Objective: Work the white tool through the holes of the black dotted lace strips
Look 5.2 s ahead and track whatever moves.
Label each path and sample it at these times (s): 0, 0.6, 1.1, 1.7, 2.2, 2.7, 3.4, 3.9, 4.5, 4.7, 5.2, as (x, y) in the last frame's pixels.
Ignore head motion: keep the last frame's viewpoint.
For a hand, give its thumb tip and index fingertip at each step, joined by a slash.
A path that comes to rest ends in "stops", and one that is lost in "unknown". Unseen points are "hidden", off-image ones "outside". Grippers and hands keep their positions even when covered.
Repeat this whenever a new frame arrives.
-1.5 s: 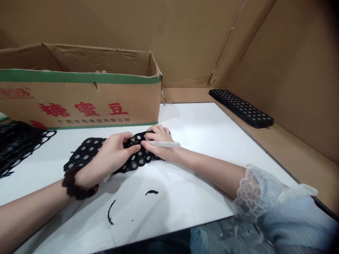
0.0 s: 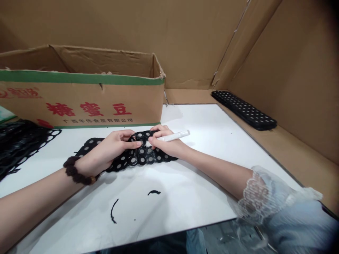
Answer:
black dotted lace strip: (127, 156) (127, 159) (126, 164) (115, 169) (110, 170) (109, 168) (116, 171) (116, 164) (118, 152) (120, 157) (124, 161)
white pen-shaped tool: (171, 138) (164, 142) (163, 145) (165, 145) (167, 145) (166, 150) (166, 146) (179, 144) (171, 143) (171, 142) (174, 146)
left hand: (146, 143)/(142, 143) (144, 143)/(142, 143) (143, 144)/(136, 146) (138, 149)/(132, 143) (131, 159)/(133, 153) (135, 157)/(129, 158) (141, 148)/(134, 154) (136, 141)/(138, 145) (136, 137)/(130, 144) (139, 145)/(138, 147) (139, 148)/(136, 153)
right hand: (148, 139)/(153, 148) (145, 138)/(152, 145) (142, 142)/(149, 146) (146, 142)/(154, 148) (143, 148)/(149, 154) (142, 152)/(148, 155) (143, 144)/(147, 146) (158, 132)/(159, 140) (149, 139)/(148, 151) (149, 139)/(148, 149) (151, 140)/(159, 150)

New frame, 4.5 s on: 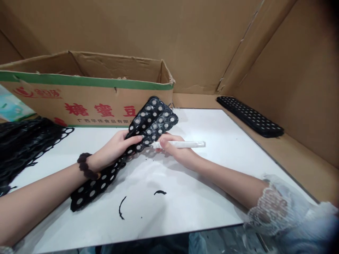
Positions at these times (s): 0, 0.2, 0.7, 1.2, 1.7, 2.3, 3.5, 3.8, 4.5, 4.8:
black dotted lace strip: (128, 151) (129, 156) (133, 160) (138, 160) (134, 155) (133, 154) (131, 157) (128, 153) (131, 153) (126, 159)
white pen-shaped tool: (180, 145) (179, 144) (182, 148) (176, 149) (182, 144) (183, 143) (184, 141) (178, 151) (186, 142) (192, 142)
left hand: (145, 137)/(139, 144) (148, 146)/(145, 148) (147, 149)/(143, 153) (152, 150)/(141, 157) (146, 143)/(142, 150) (146, 144)/(146, 148) (143, 140)/(138, 142) (138, 137)/(130, 135) (138, 138)/(141, 138) (142, 141)/(149, 137)
right hand: (158, 140)/(155, 152) (158, 139)/(156, 150) (159, 141)/(167, 151) (154, 143)/(163, 150) (159, 138)/(169, 147) (161, 135)/(169, 147) (163, 135)/(170, 147) (156, 146)/(165, 157) (167, 131)/(168, 147) (173, 127)/(173, 139)

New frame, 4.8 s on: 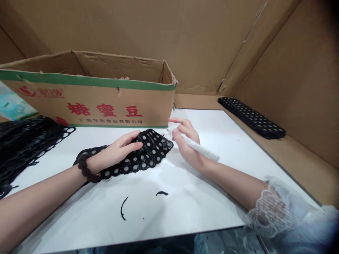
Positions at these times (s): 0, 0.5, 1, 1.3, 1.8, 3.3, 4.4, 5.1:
black dotted lace strip: (129, 159) (125, 163) (130, 159) (132, 159) (133, 155) (129, 151) (129, 153) (128, 149)
white pen-shaped tool: (193, 145) (178, 146) (177, 130) (193, 154) (190, 143) (174, 147) (154, 152) (154, 151)
left hand: (144, 143)/(151, 138) (145, 141)/(153, 142) (152, 140)/(161, 141) (153, 141)/(159, 140) (154, 138)/(162, 131) (175, 149)/(173, 152) (152, 156)/(155, 160) (149, 155)/(148, 163)
right hand: (175, 130)/(174, 141) (159, 138)/(160, 145) (160, 121)/(158, 113) (179, 131)/(173, 120) (184, 126)/(177, 124) (170, 134)/(166, 127) (168, 145)/(169, 144) (169, 143)/(174, 149)

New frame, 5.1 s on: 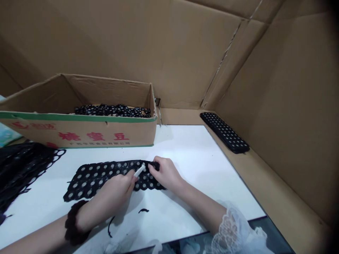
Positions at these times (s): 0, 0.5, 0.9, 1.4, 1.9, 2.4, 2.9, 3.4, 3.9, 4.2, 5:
black dotted lace strip: (114, 174) (112, 174) (113, 174) (113, 174) (121, 171) (121, 173) (120, 171) (121, 170) (126, 168) stops
white pen-shaped tool: (138, 172) (141, 173) (142, 171) (141, 170) (140, 176) (141, 177) (145, 177) (144, 180) (145, 176) stops
left hand: (134, 177)/(133, 183) (138, 177)/(138, 183) (140, 175)/(140, 181) (139, 173)/(139, 182) (138, 177)/(136, 189) (138, 180)/(138, 191) (142, 181)/(142, 189) (142, 185)/(143, 189) (142, 180)/(142, 192) (143, 182)/(142, 191) (141, 182)/(141, 188)
right hand: (151, 165)/(156, 170) (147, 172)/(147, 174) (149, 174)/(148, 176) (150, 168)/(151, 170) (154, 163)/(158, 170) (157, 170)/(159, 171) (154, 177)/(151, 179) (153, 179)/(149, 175) (158, 168)/(160, 173) (155, 172)/(157, 178) (157, 169)/(154, 174)

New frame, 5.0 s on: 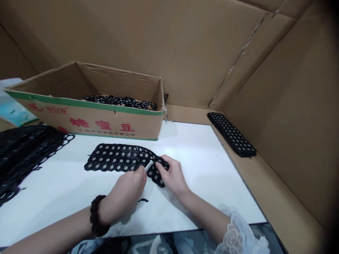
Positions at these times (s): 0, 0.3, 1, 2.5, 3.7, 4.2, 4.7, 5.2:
black dotted lace strip: (129, 158) (127, 157) (129, 157) (134, 153) (132, 153) (137, 150) stops
left hand: (144, 173)/(143, 179) (144, 174)/(145, 176) (144, 165)/(146, 170) (141, 173)/(140, 181) (141, 177)/(144, 182) (144, 169)/(143, 175) (141, 171)/(136, 181) (142, 171)/(138, 180)
right hand: (160, 162)/(156, 167) (157, 171)/(150, 170) (159, 164)/(153, 164) (159, 163)/(158, 159) (153, 178)/(148, 175) (163, 156)/(163, 155) (160, 163)/(161, 151) (159, 164)/(159, 156)

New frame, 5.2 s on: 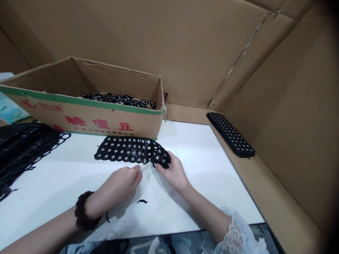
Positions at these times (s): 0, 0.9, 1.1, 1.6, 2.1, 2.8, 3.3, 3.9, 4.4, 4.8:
black dotted lace strip: (134, 150) (132, 157) (132, 157) (131, 157) (131, 157) (131, 158) (131, 157) (131, 158) (130, 161) (139, 146)
left hand: (141, 171)/(136, 180) (139, 179)/(143, 184) (139, 179)/(143, 184) (138, 178)/(142, 183) (141, 175)/(145, 179) (140, 177)/(143, 181) (138, 178)/(140, 182) (140, 177)/(141, 182) (144, 170)/(146, 169) (143, 170)/(142, 177)
right hand: (158, 164)/(158, 156) (157, 174)/(151, 171) (157, 173)/(151, 171) (157, 172)/(152, 172) (156, 173)/(152, 174) (154, 175)/(150, 177) (154, 175)/(150, 175) (152, 175)/(150, 177) (165, 163)/(158, 159) (162, 157)/(164, 156)

